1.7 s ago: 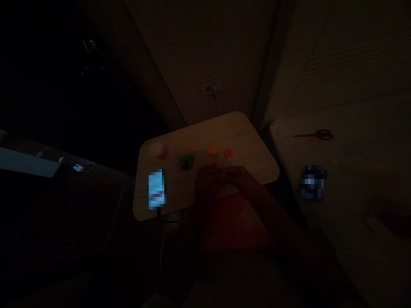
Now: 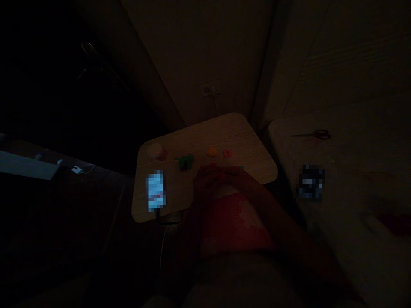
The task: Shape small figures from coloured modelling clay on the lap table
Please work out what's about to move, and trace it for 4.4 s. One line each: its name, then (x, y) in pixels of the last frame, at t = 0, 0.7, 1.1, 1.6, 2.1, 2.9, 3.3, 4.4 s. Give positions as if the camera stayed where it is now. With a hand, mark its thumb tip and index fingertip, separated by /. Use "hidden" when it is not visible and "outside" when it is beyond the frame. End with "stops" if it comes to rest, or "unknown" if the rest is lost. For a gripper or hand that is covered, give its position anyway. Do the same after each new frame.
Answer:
right hand: (220, 178)/(216, 177) (219, 183)/(220, 183) (220, 185)/(222, 184) (223, 179)/(219, 179) (222, 179)/(219, 179) (220, 181)/(218, 181) (220, 181)/(215, 180) (220, 183)/(219, 183)

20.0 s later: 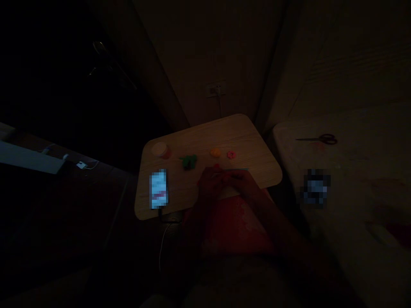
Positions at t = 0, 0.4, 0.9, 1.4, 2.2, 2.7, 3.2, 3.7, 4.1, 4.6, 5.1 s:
right hand: (222, 179)/(222, 180) (222, 180)/(223, 179) (224, 177)/(225, 178) (222, 178)/(223, 178) (221, 179)/(224, 182) (222, 180)/(221, 181) (223, 177)/(224, 178) (225, 178)/(226, 176) (229, 178)/(227, 174) (237, 169)/(235, 169) (242, 172)/(237, 172)

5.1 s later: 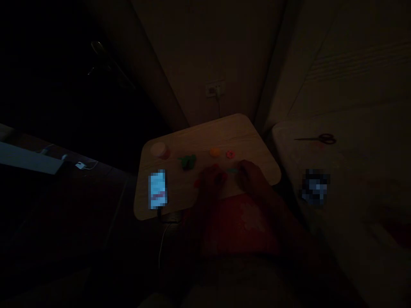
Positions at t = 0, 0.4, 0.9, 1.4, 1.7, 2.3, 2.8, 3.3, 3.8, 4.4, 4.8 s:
red clay piece: (220, 178) (219, 178) (219, 178) (218, 179) (219, 179) (218, 176) (217, 174) (219, 170) (217, 170) (216, 172) (220, 175)
left hand: (226, 176)/(224, 174) (225, 177)/(225, 174) (225, 177)/(226, 175) (226, 178)/(225, 175) (225, 177)/(224, 172) (226, 176)/(222, 172) (224, 175)/(216, 175) (222, 172)/(216, 172) (222, 174)/(215, 168) (221, 173)/(217, 170) (224, 175)/(222, 171)
right hand: (241, 172)/(236, 171) (233, 173)/(230, 175) (230, 173)/(228, 174) (231, 171)/(228, 173) (230, 170)/(228, 172) (234, 167)/(233, 172) (227, 170)/(229, 175) (234, 165)/(233, 168) (232, 170)/(231, 170) (232, 169)/(229, 171) (221, 175)/(220, 176)

